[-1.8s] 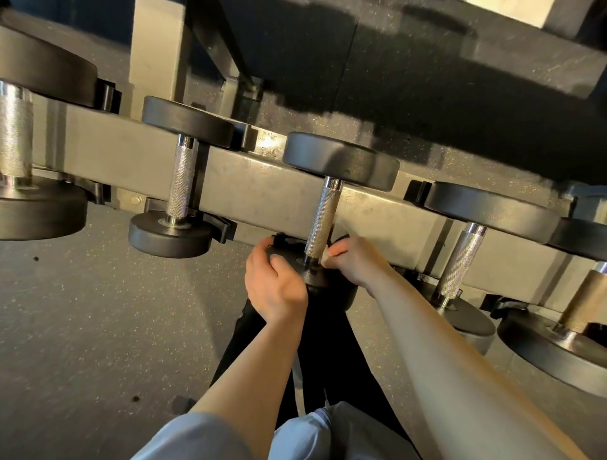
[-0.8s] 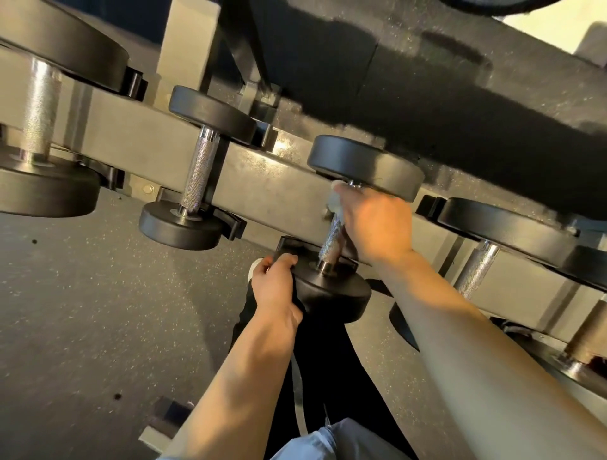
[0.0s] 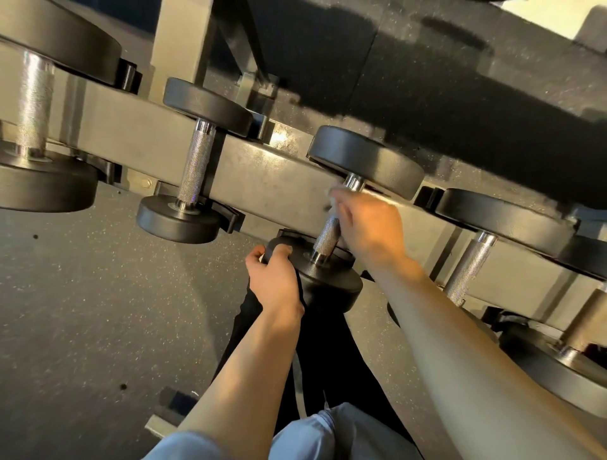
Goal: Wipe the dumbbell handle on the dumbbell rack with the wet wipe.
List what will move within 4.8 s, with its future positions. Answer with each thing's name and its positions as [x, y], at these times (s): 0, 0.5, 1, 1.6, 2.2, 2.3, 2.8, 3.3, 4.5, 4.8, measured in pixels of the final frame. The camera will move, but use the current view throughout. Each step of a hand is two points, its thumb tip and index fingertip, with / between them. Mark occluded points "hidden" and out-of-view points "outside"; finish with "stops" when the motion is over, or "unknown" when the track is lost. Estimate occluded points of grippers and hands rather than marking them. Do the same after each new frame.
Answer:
white wet wipe: [334, 201] [356, 211] [329, 257] [350, 208] [326, 201] [324, 211] [347, 203] [346, 225] [332, 180] [321, 220]
right hand: [339, 205]/[328, 194] [363, 206]/[358, 200] [334, 255]/[329, 266] [341, 214]/[339, 201] [349, 206]/[343, 196] [340, 223]/[339, 208] [348, 197]/[356, 204] [349, 219]/[352, 221] [335, 211]/[333, 217] [326, 246]/[319, 250]

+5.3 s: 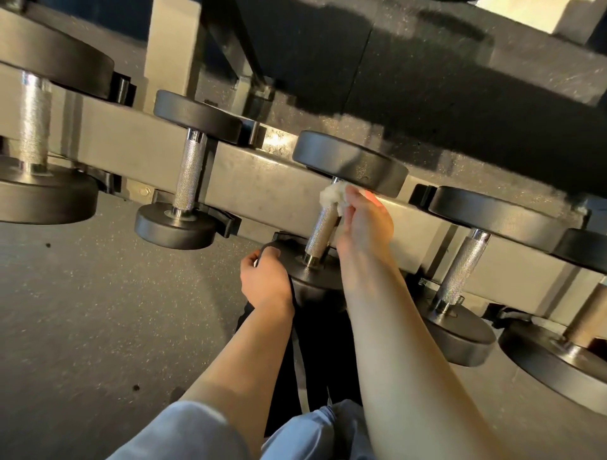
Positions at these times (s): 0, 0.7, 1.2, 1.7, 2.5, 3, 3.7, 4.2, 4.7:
white wet wipe: [334, 197] [341, 193] [343, 198] [332, 259] [345, 203] [322, 235] [314, 221] [212, 149] [180, 135]
left hand: [271, 251]/[263, 249] [272, 252]/[262, 250] [271, 252]/[263, 249] [271, 252]/[265, 250] [272, 252]/[266, 250] [272, 252]/[266, 251] [204, 250]/[207, 256] [110, 233]/[101, 224] [107, 189]/[103, 160]
right hand: [344, 187]/[353, 186] [346, 202]/[361, 189] [355, 192]/[350, 201] [338, 249]/[339, 249] [345, 204]/[346, 198] [323, 239]/[312, 240] [318, 217]/[317, 221] [210, 162]/[216, 160] [171, 124]/[204, 135]

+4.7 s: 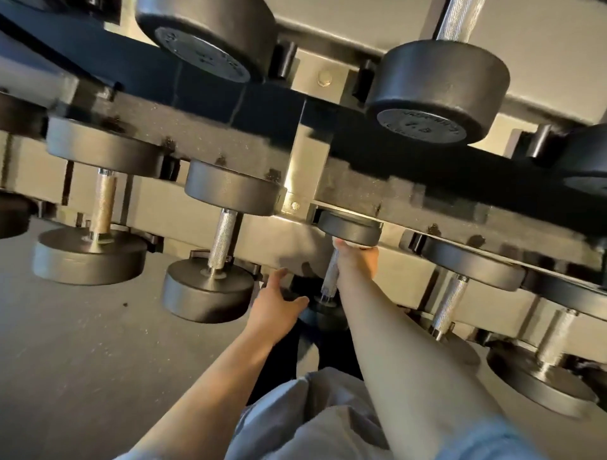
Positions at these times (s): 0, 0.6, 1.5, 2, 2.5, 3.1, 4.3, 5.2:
white wet wipe: [338, 243] [353, 251] [336, 264] [319, 291] [337, 298] [334, 301] [333, 299] [341, 302]
left hand: [307, 297]/[286, 268] [348, 314]/[299, 289] [348, 315]/[300, 289] stops
right hand: [336, 238]/[352, 241] [349, 247]/[349, 247] [330, 265]/[340, 261] [320, 295]/[328, 299] [339, 306]/[333, 307] [340, 306]/[325, 303] [342, 308]/[324, 305] [345, 303]/[342, 300]

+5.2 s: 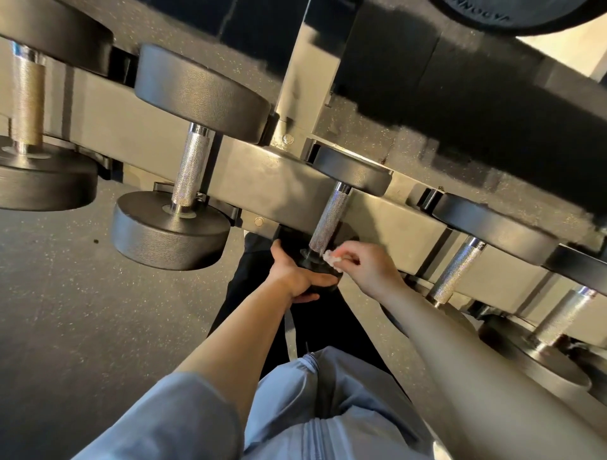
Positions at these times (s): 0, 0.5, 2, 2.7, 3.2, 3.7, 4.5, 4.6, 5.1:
white wet wipe: [331, 259] [353, 203] [344, 218] [344, 216] [328, 197] [311, 235] [321, 245] [323, 246] [328, 251]
right hand: [335, 260]/[332, 257] [347, 194]/[358, 193] [343, 224]/[352, 212] [342, 216]/[355, 210] [341, 212]/[333, 194] [324, 239]/[310, 234] [347, 191]/[339, 190] [346, 191]/[339, 192] [329, 251]/[324, 249]

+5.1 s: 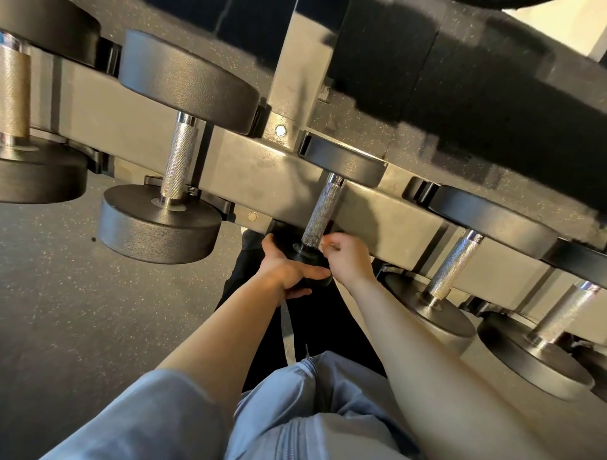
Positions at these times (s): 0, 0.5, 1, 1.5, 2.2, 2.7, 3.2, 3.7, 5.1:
white wet wipe: [322, 246] [328, 232] [335, 215] [316, 186] [274, 184] [190, 184] [160, 195] hidden hidden
left hand: [330, 272]/[277, 235] [330, 272]/[277, 235] [329, 273]/[278, 235] [330, 272]/[277, 234] [175, 246]/[169, 229] outside/[11, 168] [73, 228]/[99, 173] [142, 243]/[134, 185] [144, 247]/[141, 190]
right hand: [323, 246]/[319, 243] [344, 208]/[334, 204] [346, 211]/[338, 205] [321, 187]/[317, 182] [273, 169]/[277, 175] [172, 181]/[194, 188] [157, 215]/[160, 208] [173, 206]/[172, 205] [154, 192]/[163, 197]

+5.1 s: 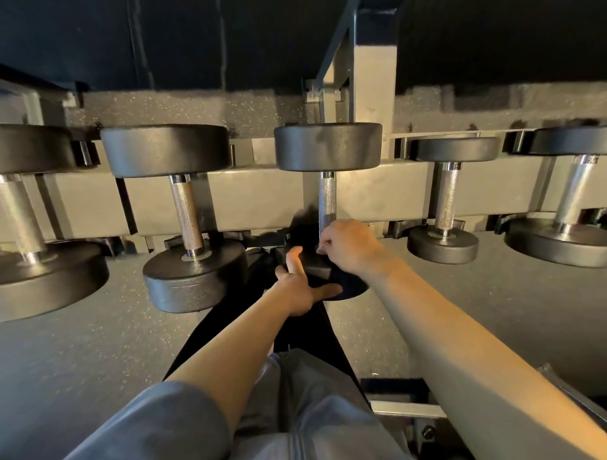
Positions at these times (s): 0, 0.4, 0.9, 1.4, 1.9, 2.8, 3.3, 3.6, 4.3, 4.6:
white wet wipe: hidden hidden hidden [345, 220] [345, 172] [339, 184] [324, 175] [333, 177] [322, 178] [324, 175]
left hand: [339, 288]/[295, 247] [338, 287]/[296, 248] [338, 287]/[296, 247] [340, 285]/[299, 246] [320, 179]/[296, 120] [310, 166]/[304, 111] stops
right hand: [319, 243]/[320, 244] [335, 246]/[336, 247] [337, 242]/[339, 244] [346, 218]/[345, 218] [335, 173]/[337, 177] [327, 176]/[333, 174] [325, 182]/[320, 177] [329, 172]/[343, 174] [322, 175]/[328, 181] [329, 174]/[334, 183]

